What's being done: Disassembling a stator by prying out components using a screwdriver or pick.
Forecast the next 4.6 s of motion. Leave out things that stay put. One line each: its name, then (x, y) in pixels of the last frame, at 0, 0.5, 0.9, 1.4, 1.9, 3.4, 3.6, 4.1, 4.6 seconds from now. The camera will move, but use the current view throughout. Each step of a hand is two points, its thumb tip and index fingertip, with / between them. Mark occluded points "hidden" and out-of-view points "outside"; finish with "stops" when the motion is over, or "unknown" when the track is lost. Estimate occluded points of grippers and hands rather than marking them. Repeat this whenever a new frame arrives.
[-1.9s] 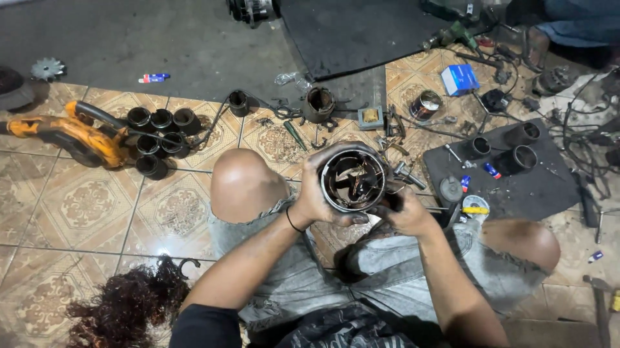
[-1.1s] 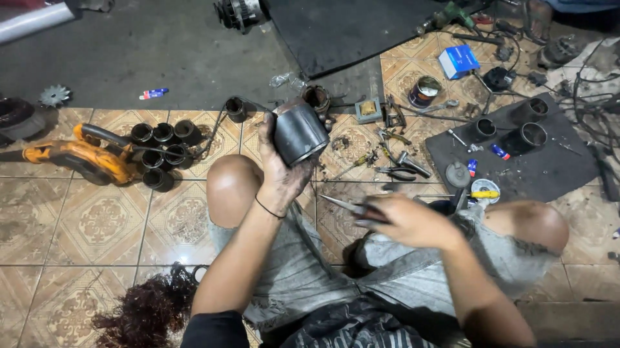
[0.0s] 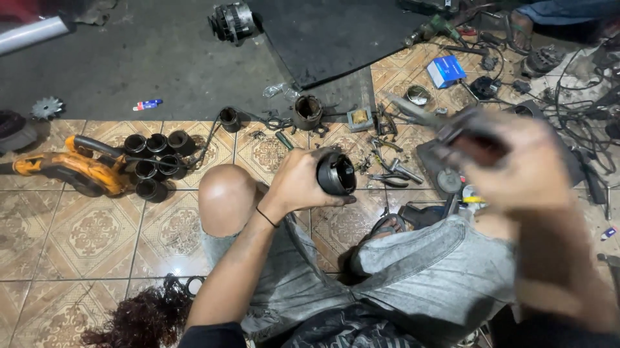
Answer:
black cylindrical stator housing: (334, 174) (321, 173) (320, 166) (330, 170) (328, 183) (335, 198) (335, 199) (331, 187) (294, 144)
long-nose pliers with dark red handles: (455, 133) (522, 144) (432, 197) (380, 176) (375, 193) (379, 196) (383, 203) (384, 201) (344, 207)
left hand: (348, 200)/(340, 158) (333, 197)/(333, 162) (334, 188)/(331, 156) (342, 197)/(335, 154) (336, 216)/(342, 167) (343, 246)/(345, 166) (346, 244)/(345, 166) (339, 232)/(344, 159) (263, 124)/(293, 128)
right hand: (452, 159)/(434, 142) (543, 156)/(539, 146) (455, 209)/(447, 203) (381, 192)/(387, 178) (386, 214)/(393, 196) (366, 210)/(364, 201) (364, 210)/(363, 200) (370, 211)/(369, 207) (356, 224)/(358, 212)

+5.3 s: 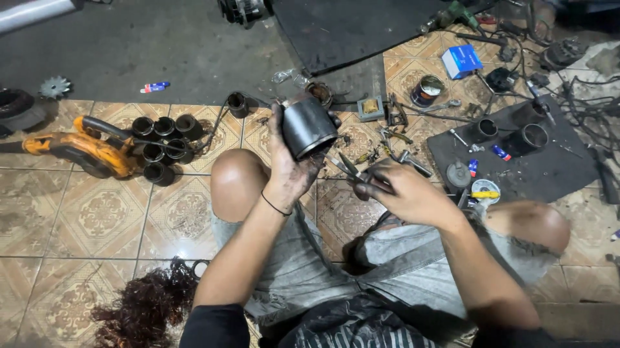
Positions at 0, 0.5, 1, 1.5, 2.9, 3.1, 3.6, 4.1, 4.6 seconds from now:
black cylindrical stator housing: (307, 128) (310, 131) (307, 121) (310, 133) (354, 186) (336, 172) (327, 158) (328, 164) (338, 161)
long-nose pliers with dark red handles: (360, 178) (347, 174) (340, 196) (414, 173) (555, 20) (540, 92) (422, 178) (392, 149) (384, 175)
left hand: (271, 108)/(305, 109) (278, 106)/(311, 109) (271, 102)/(309, 103) (283, 115)/(315, 111) (359, 216)/(366, 178) (344, 202)/(350, 158) (338, 168)/(336, 141) (343, 180)/(338, 156) (355, 190)/(345, 140)
right hand: (370, 189)/(368, 193) (350, 186)/(354, 193) (342, 214)/(349, 212) (425, 190)/(419, 194) (543, 24)/(549, 10) (557, 98)/(556, 92) (428, 191)/(419, 181) (392, 166)/(396, 152) (412, 195)/(415, 180)

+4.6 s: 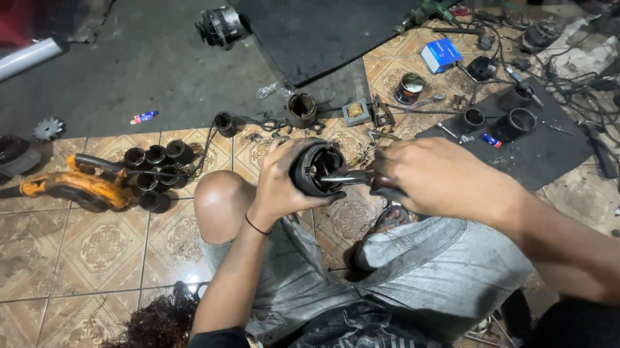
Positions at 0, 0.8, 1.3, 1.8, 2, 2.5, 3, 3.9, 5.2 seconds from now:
black cylindrical stator housing: (319, 169) (285, 154) (309, 171) (308, 167) (295, 159) (255, 137) (276, 142) (302, 155) (277, 150)
long-nose pliers with dark red handles: (366, 178) (388, 175) (360, 182) (363, 181) (347, 184) (333, 202) (321, 169) (357, 150) (395, 166)
left hand: (339, 195)/(323, 147) (315, 176)/(281, 125) (339, 201)/(310, 141) (330, 199)/(314, 140) (293, 150)/(290, 130) (214, 126)/(259, 119) (238, 126)/(266, 124) (293, 135)/(302, 135) (300, 155)/(281, 133)
right hand: (395, 194)/(397, 179) (424, 193)/(407, 173) (353, 198)/(350, 191) (342, 190)/(344, 187) (333, 201)/(348, 197) (339, 216)/(347, 213) (328, 187)/(333, 191) (361, 171)/(362, 158) (412, 175)/(413, 175)

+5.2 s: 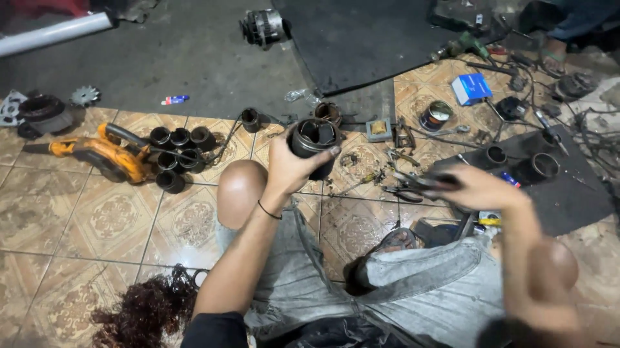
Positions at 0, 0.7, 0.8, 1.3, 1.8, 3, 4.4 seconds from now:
black cylindrical stator housing: (314, 146) (328, 155) (334, 162) (324, 166) (307, 139) (312, 147) (298, 128)
long-nose pliers with dark red handles: (422, 183) (394, 165) (387, 169) (368, 178) (346, 193) (339, 188) (307, 201)
left hand: (336, 154)/(320, 130) (349, 181)/(335, 140) (351, 191)/(342, 144) (345, 196)/(332, 142) (275, 107)/(301, 124) (284, 116)/(315, 132) (282, 106)/(299, 107)
right hand: (439, 194)/(439, 195) (397, 181)/(407, 170) (407, 191)/(409, 174) (407, 196)/(399, 188) (355, 206)/(357, 211) (338, 202)/(340, 211) (308, 213)/(312, 223)

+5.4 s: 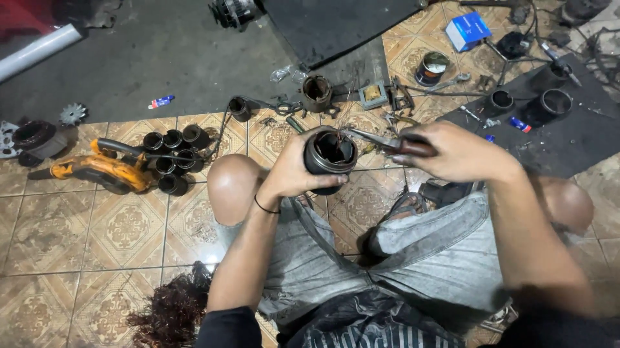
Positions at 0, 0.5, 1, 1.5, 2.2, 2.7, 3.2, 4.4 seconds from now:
black cylindrical stator housing: (329, 159) (336, 155) (323, 158) (287, 127) (325, 158) (322, 152) (299, 138) (297, 120)
long-nose pliers with dark red handles: (395, 144) (406, 136) outside (498, 133) (368, 130) (355, 155) (433, 126) (313, 160)
left hand: (343, 184)/(342, 140) (347, 181)/(341, 147) (333, 186)/(333, 146) (301, 126)/(295, 115) (340, 171)/(336, 147) (335, 185)/(330, 132) (324, 163)/(303, 107) (276, 97)/(285, 100)
right hand: (413, 159)/(402, 155) (412, 147)/(401, 133) (547, 31)/(572, 21) (492, 145)/(487, 139) (373, 141)/(374, 132) (384, 163)/(376, 153) (455, 143)/(435, 121) (311, 140)/(312, 146)

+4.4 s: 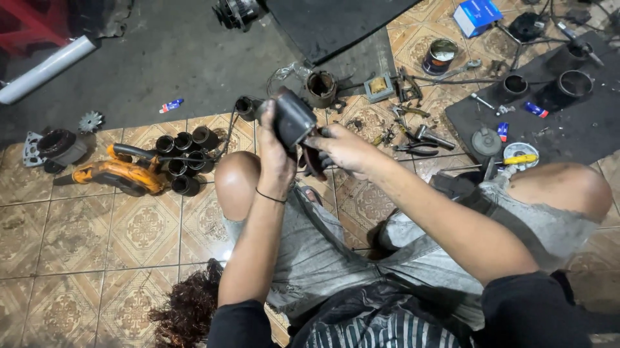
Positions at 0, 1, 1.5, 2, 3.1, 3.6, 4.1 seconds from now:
black cylindrical stator housing: (292, 119) (261, 110) (274, 114) (314, 138) (307, 147) (313, 145) (317, 143)
long-nose pliers with dark red handles: (312, 158) (308, 174) (353, 160) (390, 128) (558, 83) (407, 150) (378, 158)
left hand: (267, 97)/(279, 100) (227, 98)/(256, 102) (239, 92)/(267, 101) (333, 140)/(322, 121) (323, 177)/(317, 120) (332, 175)/(316, 119) (336, 168)/(320, 119)
right hand: (308, 138)/(310, 144) (315, 186)/(313, 195) (369, 176)/(367, 183) (403, 145)/(397, 148) (544, 118)/(536, 85) (420, 169)/(416, 161) (386, 175)/(384, 161)

